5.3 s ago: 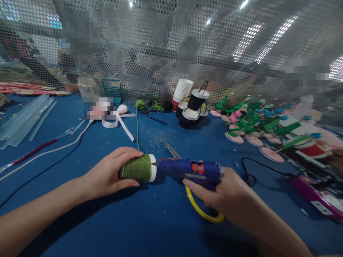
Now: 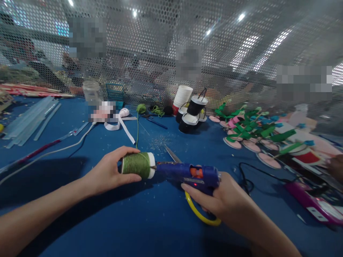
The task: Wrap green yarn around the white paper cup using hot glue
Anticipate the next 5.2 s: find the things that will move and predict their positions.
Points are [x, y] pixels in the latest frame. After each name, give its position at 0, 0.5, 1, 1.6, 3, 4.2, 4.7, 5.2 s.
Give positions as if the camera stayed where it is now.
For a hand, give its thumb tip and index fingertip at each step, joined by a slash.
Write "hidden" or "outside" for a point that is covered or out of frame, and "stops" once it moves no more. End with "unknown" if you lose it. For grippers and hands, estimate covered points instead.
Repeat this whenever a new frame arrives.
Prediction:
white paper cup wrapped in green yarn: [138, 166] [138, 164] [139, 166] [141, 171] [145, 185] [147, 181] [147, 184] [148, 184]
blue hot glue gun: [191, 174] [189, 154] [186, 135] hidden [183, 144] stops
green yarn strand: [138, 133] [138, 133] [138, 133] [138, 133] [143, 137] [156, 132] [154, 137] [151, 136]
left hand: [141, 175]/[139, 153] [139, 175]/[140, 154] [138, 177]/[140, 155] [140, 182]/[145, 160] [144, 196]/[153, 166] [146, 195]/[147, 166] [147, 197]/[148, 168] [146, 203]/[150, 168]
right hand: [183, 184]/[191, 194] [181, 166]/[183, 170] [184, 139]/[186, 148] [154, 153]/[155, 154] [146, 168]/[148, 168] [164, 153]/[164, 148] [161, 152]/[162, 149] [156, 158]/[156, 155]

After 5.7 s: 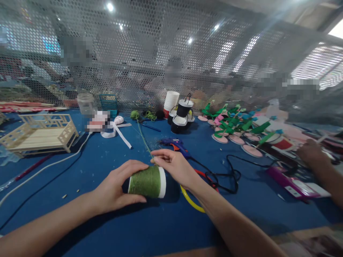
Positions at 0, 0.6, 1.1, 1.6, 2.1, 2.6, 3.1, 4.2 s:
white paper cup wrapped in green yarn: [148, 182] [138, 169] [141, 176] [143, 182] [144, 183] [140, 177] [138, 178] [137, 170]
blue hot glue gun: [176, 144] [176, 144] [176, 144] [176, 144] [176, 144] [174, 134] [173, 143] [176, 161]
green yarn strand: [146, 142] [140, 139] stops
left hand: [146, 199]/[148, 168] [142, 181]/[138, 155] [142, 190]/[146, 161] [143, 196]/[151, 166] [142, 195]/[148, 171] [137, 189]/[144, 168] [132, 192]/[143, 168] [136, 181]/[141, 160]
right hand: [154, 158]/[151, 155] [149, 166]/[153, 173] [151, 156]/[150, 163] [150, 152]/[138, 165] [178, 138]/[177, 142] [179, 145]/[178, 137] [168, 154]/[164, 158] [170, 173]/[178, 179]

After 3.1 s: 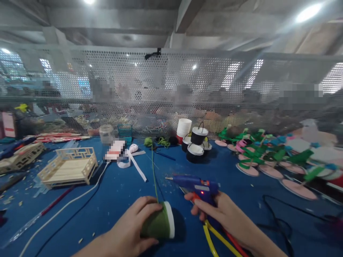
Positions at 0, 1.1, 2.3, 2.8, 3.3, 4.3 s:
white paper cup wrapped in green yarn: [159, 221] [157, 211] [158, 213] [160, 216] stops
blue hot glue gun: [197, 186] [205, 212] [210, 218] stops
left hand: [152, 239]/[163, 209] [157, 224]/[162, 199] [158, 226]/[164, 201] [158, 226]/[167, 206] [158, 226]/[167, 207] [160, 228]/[166, 204]
right hand: [192, 196]/[187, 198] [198, 223]/[208, 232] [203, 228]/[210, 236] [202, 226]/[214, 238] [202, 225]/[220, 241] [203, 227]/[222, 241]

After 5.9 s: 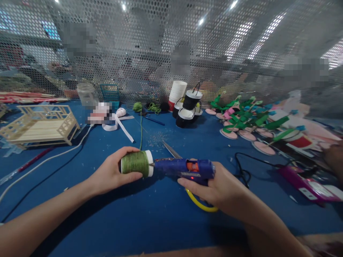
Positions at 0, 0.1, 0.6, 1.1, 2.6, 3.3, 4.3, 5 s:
white paper cup wrapped in green yarn: [137, 164] [138, 165] [142, 171] [142, 171] [146, 176] [148, 183] [149, 180] [143, 165]
blue hot glue gun: [188, 169] [188, 168] [184, 162] [186, 137] [187, 143] stops
green yarn strand: [141, 131] [141, 131] [141, 131] [141, 131] [149, 135] [155, 134] [150, 136] [139, 131]
left hand: [142, 173]/[139, 154] [142, 175]/[140, 154] [141, 181]/[147, 161] [143, 183]/[146, 160] [147, 189]/[151, 162] [149, 199]/[153, 169] [149, 196]/[155, 168] [143, 180]/[143, 152]
right hand: [179, 179]/[188, 184] [179, 177]/[188, 184] [175, 171]/[187, 179] [182, 145]/[185, 147] [151, 154]/[153, 155] [157, 148]/[161, 153] [153, 155]/[159, 160] [151, 154]/[155, 162]

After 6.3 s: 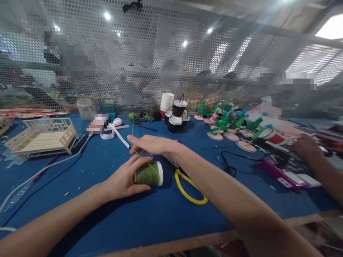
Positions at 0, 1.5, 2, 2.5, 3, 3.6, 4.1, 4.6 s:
white paper cup wrapped in green yarn: [148, 174] [139, 166] [140, 166] [141, 167] [142, 168] [142, 169] [143, 171] [144, 172]
blue hot glue gun: hidden [177, 156] [177, 159] [178, 160] [180, 159] [181, 161] [183, 160] [182, 158]
left hand: [149, 185]/[152, 161] [141, 174]/[142, 156] [142, 174]/[143, 155] [143, 175]/[144, 156] [142, 177]/[145, 157] [142, 178]/[146, 158] [141, 179]/[147, 160] [141, 179]/[149, 163]
right hand: [126, 136]/[136, 157] [172, 167]/[177, 172] [174, 169]/[179, 174] [177, 169]/[183, 176] [179, 167]/[179, 176] [183, 169]/[182, 176] [189, 171]/[178, 169] [180, 169]/[190, 175]

